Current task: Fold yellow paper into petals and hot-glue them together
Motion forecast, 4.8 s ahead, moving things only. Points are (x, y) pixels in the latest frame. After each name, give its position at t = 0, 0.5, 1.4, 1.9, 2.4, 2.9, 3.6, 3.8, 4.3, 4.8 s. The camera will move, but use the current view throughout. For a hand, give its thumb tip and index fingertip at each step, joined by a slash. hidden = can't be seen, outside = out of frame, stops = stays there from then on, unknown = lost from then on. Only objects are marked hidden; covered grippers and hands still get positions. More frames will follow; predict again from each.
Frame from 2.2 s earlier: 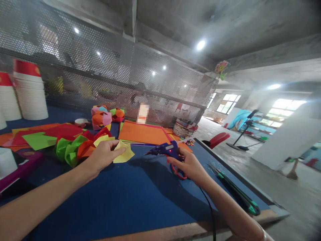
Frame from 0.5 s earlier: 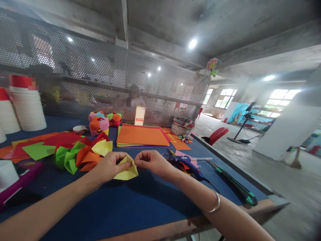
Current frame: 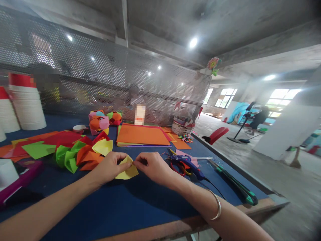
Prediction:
folded yellow paper petal: (128, 169) (130, 172) (129, 165) (130, 166) (129, 163) (141, 149) (141, 147) stops
folded yellow paper petal: (102, 147) (102, 147) (102, 147) (102, 147) (102, 147) (108, 144) (124, 153) (129, 160) (135, 166) (136, 165)
left hand: (134, 166)/(131, 168) (134, 167)/(131, 170) (135, 157)/(132, 159) (134, 159)/(133, 160) (136, 158)/(133, 158) (117, 141)/(116, 141) (120, 146)/(119, 147) (127, 154)/(126, 157) (136, 159)/(133, 160) (136, 170)/(139, 162)
right hand: (135, 163)/(135, 167) (136, 165)/(137, 169) (136, 165)/(139, 172) (137, 159)/(138, 165) (136, 165)/(139, 174) (149, 149)/(149, 154) (145, 153)/(138, 154) (140, 153)/(141, 164) (140, 161)/(141, 163) (139, 158)/(140, 161)

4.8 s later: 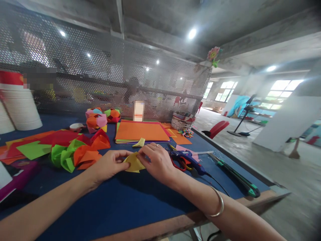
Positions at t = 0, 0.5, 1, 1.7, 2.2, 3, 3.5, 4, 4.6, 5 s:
folded yellow paper petal: (134, 163) (131, 169) (134, 160) (130, 166) (128, 168) (130, 167) (129, 162) (130, 164) (130, 161) (128, 162)
left hand: (134, 167)/(138, 159) (133, 166)/(141, 154) (139, 158)/(139, 156) (134, 165)/(134, 164) (131, 166)/(131, 166) (136, 160)/(135, 160) (133, 153)/(129, 159) (135, 156)/(136, 157) (135, 155)/(132, 157) (133, 153)/(131, 159)
right hand: (138, 155)/(139, 158) (135, 160)/(134, 159) (139, 155)/(144, 159) (135, 161)/(140, 164) (132, 162)/(138, 166) (136, 163)/(138, 165) (133, 156)/(135, 156) (137, 160)/(138, 160) (138, 156)/(132, 155) (139, 160)/(130, 159)

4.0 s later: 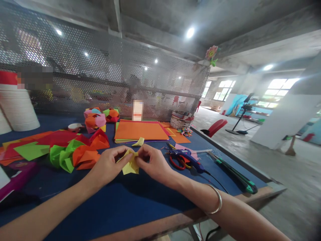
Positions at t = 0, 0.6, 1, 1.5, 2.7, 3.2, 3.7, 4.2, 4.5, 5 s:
folded yellow paper petal: (130, 163) (130, 160) (129, 161) (129, 164) (131, 167) (127, 156) (130, 170) (130, 165) stops
left hand: (135, 155)/(135, 157) (135, 154)/(132, 156) (133, 152)/(131, 158) (133, 153)/(132, 158) (134, 156)/(133, 161) (133, 153)/(131, 152) (129, 164)/(129, 169) (136, 158)/(134, 161) (134, 159)/(135, 162) (134, 158)/(130, 165)
right hand: (137, 159)/(138, 159) (137, 155)/(132, 155) (139, 159)/(130, 158) (136, 154)/(132, 157) (138, 159)/(140, 162) (137, 154)/(140, 158) (136, 157)/(131, 158) (137, 155)/(132, 157) (134, 156)/(134, 160) (133, 158)/(132, 157)

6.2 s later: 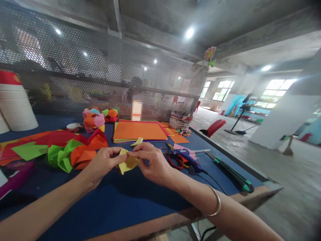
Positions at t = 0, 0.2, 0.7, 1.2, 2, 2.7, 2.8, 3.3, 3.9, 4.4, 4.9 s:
folded yellow paper petal: (128, 162) (129, 162) (128, 166) (130, 169) (130, 170) (129, 174) (130, 174) (132, 174) (129, 153) (130, 166) (131, 163)
left hand: (135, 156)/(132, 159) (135, 157)/(132, 159) (133, 159)/(130, 163) (130, 157)/(129, 163) (129, 158)/(128, 163) (127, 159)/(125, 167) (127, 159)/(125, 167) (127, 160)/(127, 167) (132, 152)/(129, 148) (129, 161)/(129, 166) (136, 159)/(132, 159)
right hand: (138, 158)/(126, 156) (139, 158)/(127, 157) (134, 157)/(132, 158) (135, 157)/(132, 159) (136, 158)/(132, 160) (134, 161)/(134, 164) (135, 162)/(134, 165) (135, 162)/(134, 166) (138, 150)/(139, 154) (133, 156)/(130, 156) (135, 154)/(131, 153)

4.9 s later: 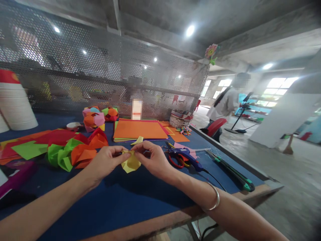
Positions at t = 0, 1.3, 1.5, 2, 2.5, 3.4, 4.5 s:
folded yellow paper petal: (131, 162) (130, 166) (130, 167) (131, 170) (129, 170) hidden (131, 160)
left hand: (137, 158)/(132, 158) (133, 157)/(131, 162) (133, 157)/(131, 163) (131, 158)/(129, 164) (130, 157)/(127, 164) (131, 163)/(133, 166) (134, 154)/(133, 161)
right hand: (136, 153)/(131, 152) (133, 156)/(136, 160) (131, 159)/(134, 161) (136, 159)/(134, 163) (135, 161)/(134, 164) (138, 163)/(138, 166) (134, 155)/(134, 152)

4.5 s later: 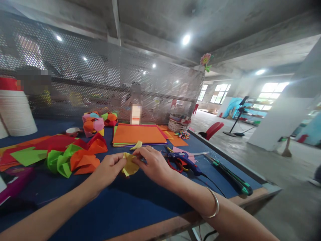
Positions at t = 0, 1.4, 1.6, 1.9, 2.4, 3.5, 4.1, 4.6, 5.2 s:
blue hot glue gun: (181, 157) (179, 156) (182, 157) (184, 156) (169, 129) (144, 153) stops
folded yellow paper petal: (130, 165) (124, 164) (126, 164) (126, 165) hidden (116, 158) stops
right hand: (134, 160)/(133, 157) (178, 153)/(182, 157) (184, 168)/(191, 167) (187, 159)/(191, 163) (169, 140)/(170, 141) (139, 159)/(137, 155) stops

